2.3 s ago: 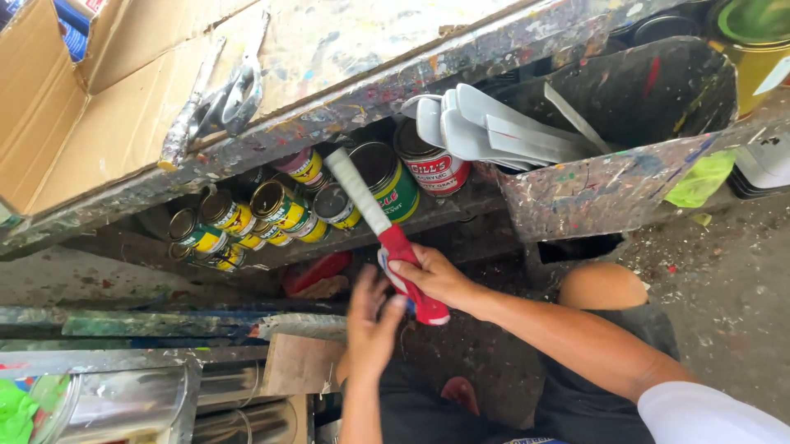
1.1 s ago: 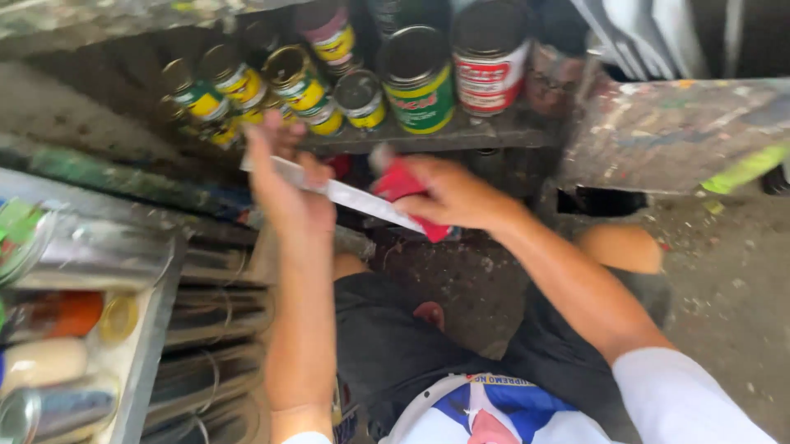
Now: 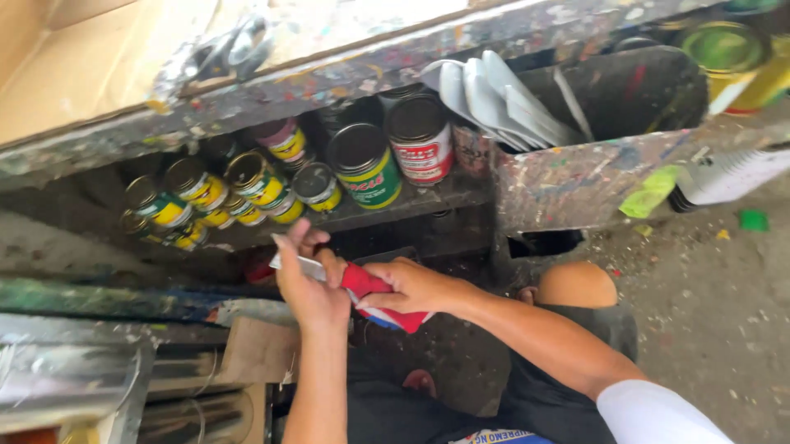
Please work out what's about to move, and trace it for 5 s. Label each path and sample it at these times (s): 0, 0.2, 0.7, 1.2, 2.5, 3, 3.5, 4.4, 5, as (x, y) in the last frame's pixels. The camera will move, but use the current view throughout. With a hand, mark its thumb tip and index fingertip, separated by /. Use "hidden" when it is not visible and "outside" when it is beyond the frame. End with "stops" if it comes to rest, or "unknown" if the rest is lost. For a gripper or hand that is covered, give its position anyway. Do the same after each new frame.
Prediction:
flat metal stirring stick: (323, 274) (312, 283) (310, 281) (331, 283) (412, 271) (410, 276) (408, 280) (397, 283) (367, 240)
red and white cloth: (380, 300) (381, 301) (380, 305) (387, 307) (422, 210) (430, 185) (421, 210) (403, 222) (365, 268)
left hand: (266, 242)/(293, 225) (215, 244)/(245, 222) (241, 260)/(295, 233) (287, 251)/(326, 232) (426, 306)/(416, 296) unknown
right hand: (360, 304)/(367, 294) (367, 310)/(375, 300) (366, 315)/(378, 301) (359, 313)/(364, 304) (415, 190)/(420, 188) (431, 180)/(430, 178) (419, 192)/(424, 183) (401, 211)/(405, 206) (366, 262)/(361, 239)

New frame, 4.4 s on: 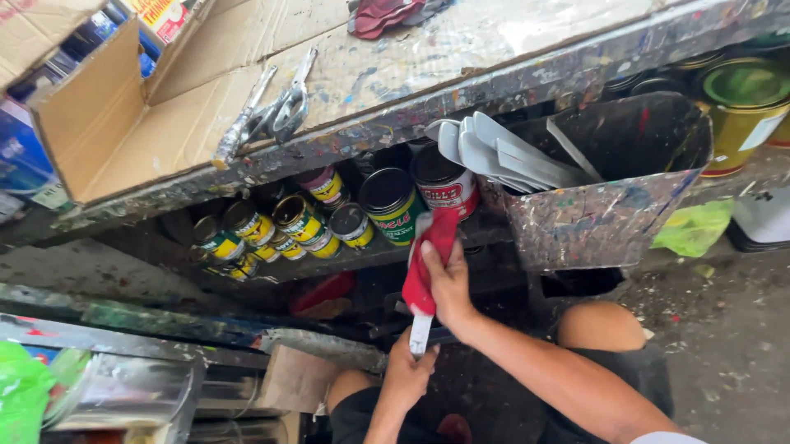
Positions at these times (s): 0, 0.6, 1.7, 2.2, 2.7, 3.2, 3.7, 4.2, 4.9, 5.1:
flat metal stirring stick: (422, 321) (394, 278) (398, 321) (400, 327) (401, 334) (403, 341) (407, 341) (378, 287) (311, 387) (351, 391)
red and white cloth: (427, 261) (390, 304) (416, 264) (429, 315) (430, 256) (413, 273) (408, 271) (368, 341) (395, 419) (436, 425)
left hand: (437, 346)/(436, 340) (430, 348)/(428, 359) (406, 364)/(394, 345) unknown
right hand: (425, 251)/(429, 246) (390, 299)/(387, 277) (407, 251)/(410, 239) (421, 322)/(428, 312) (441, 237)/(431, 231) (417, 264)/(417, 261) (416, 251)/(416, 249) (364, 337)/(361, 325) (389, 433)/(381, 408) (430, 428)/(418, 402)

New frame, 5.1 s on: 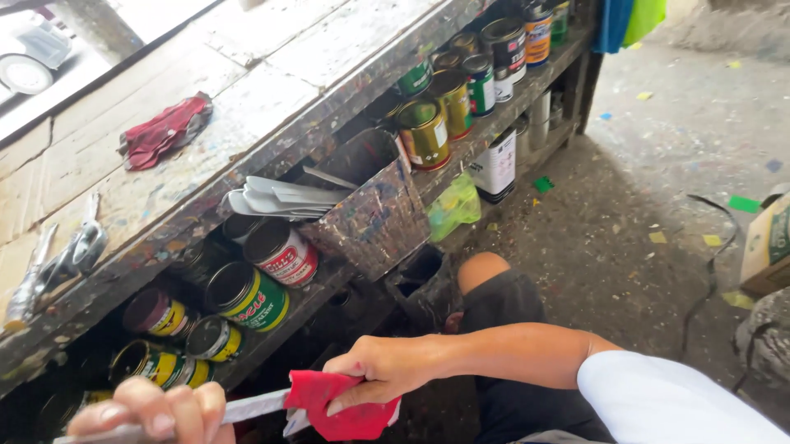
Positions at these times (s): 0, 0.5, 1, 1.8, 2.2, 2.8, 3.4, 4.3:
flat metal stirring stick: (247, 408) (222, 307) (454, 169) (585, 143) (590, 151) (388, 230) (246, 443) outside
red and white cloth: (342, 405) (349, 316) (517, 233) (597, 216) (608, 212) (447, 279) (288, 433) outside
left hand: outside/(115, 419) (249, 275)/(288, 267) (487, 144)/(510, 156) (562, 109)/(621, 127) (561, 125)/(621, 133) (350, 237)/(367, 200) outside outside
right hand: (337, 408)/(322, 401) (337, 322)/(333, 313) (498, 218)/(515, 232) (582, 197)/(588, 210) (591, 192)/(606, 206) (429, 279)/(434, 275) (283, 440)/(299, 417) outside

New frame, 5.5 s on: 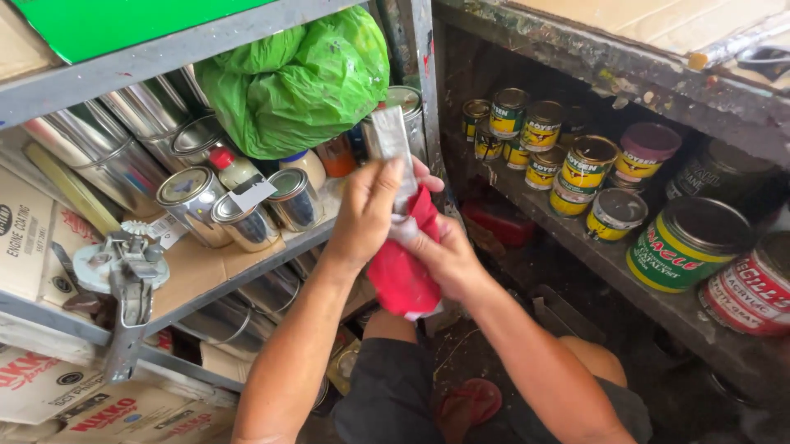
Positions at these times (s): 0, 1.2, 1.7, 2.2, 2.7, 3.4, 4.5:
flat metal stirring stick: (399, 179) (431, 157) (422, 147) (415, 120) (415, 112) (437, 124) (443, 132)
red and white cloth: (405, 259) (412, 242) (399, 214) (402, 184) (404, 181) (418, 185) (429, 196)
left hand: (399, 159)/(427, 171) (394, 176)/(415, 150) (395, 219)/(422, 235) (406, 215)/(421, 244) (403, 226)/(424, 235) (412, 221)/(433, 243) (438, 262)/(429, 258)
right hand: (391, 234)/(392, 242) (406, 211)/(408, 217) (392, 196)/(389, 190) (395, 172)/(392, 166) (397, 161)/(400, 119) (412, 189)/(408, 174) (427, 175)/(428, 170)

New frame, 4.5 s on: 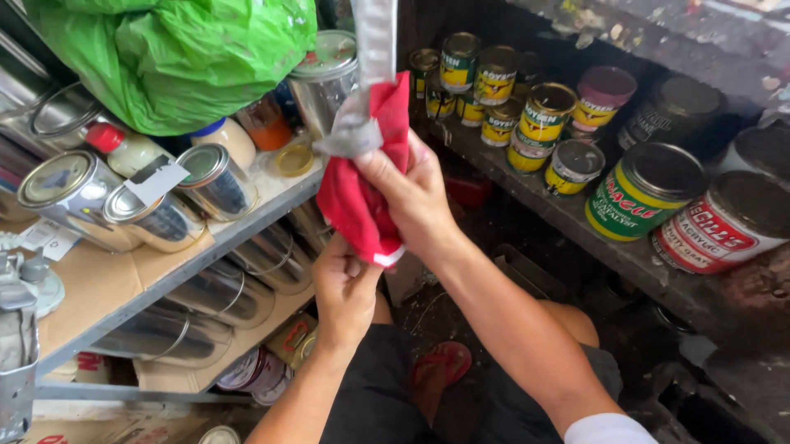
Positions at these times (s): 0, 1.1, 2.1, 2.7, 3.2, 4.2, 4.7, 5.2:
flat metal stirring stick: (377, 86) (435, 124) (488, 77) (419, 111) (396, 220) (394, 207) (406, 243) (469, 231)
red and white cloth: (367, 173) (396, 206) (434, 172) (395, 203) (442, 130) (424, 106) (420, 166) (533, 160)
left hand: (388, 246)/(377, 241) (390, 227)/(375, 243) (405, 250)/(385, 237) (397, 257)/(403, 266) (390, 248)/(407, 263) (370, 236)/(388, 208) (382, 252)/(397, 238) (404, 223)/(436, 280)
right hand: (360, 145)/(362, 139) (389, 198)/(393, 201) (438, 152)/(437, 158) (392, 173)/(395, 180) (444, 101)/(434, 91) (425, 77)/(420, 58) (424, 126)/(422, 120) (552, 128)/(550, 127)

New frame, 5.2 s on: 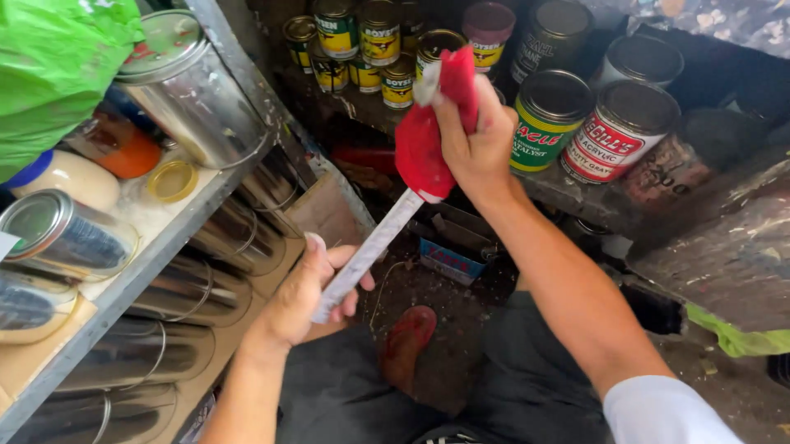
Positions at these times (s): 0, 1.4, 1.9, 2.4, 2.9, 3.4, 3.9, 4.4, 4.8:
flat metal stirring stick: (388, 228) outside hidden hidden hidden hidden hidden hidden hidden
red and white cloth: (434, 130) (503, 295) (527, 261) (586, 188) (640, 121) stops
dark gray rag: hidden hidden hidden (469, 246) (464, 248) (472, 243) (476, 224) (470, 234) (468, 232)
left hand: (314, 241)/(371, 286) outside unknown
right hand: (440, 96)/(438, 96) (496, 245)/(504, 213) (536, 242)/(542, 229) unknown

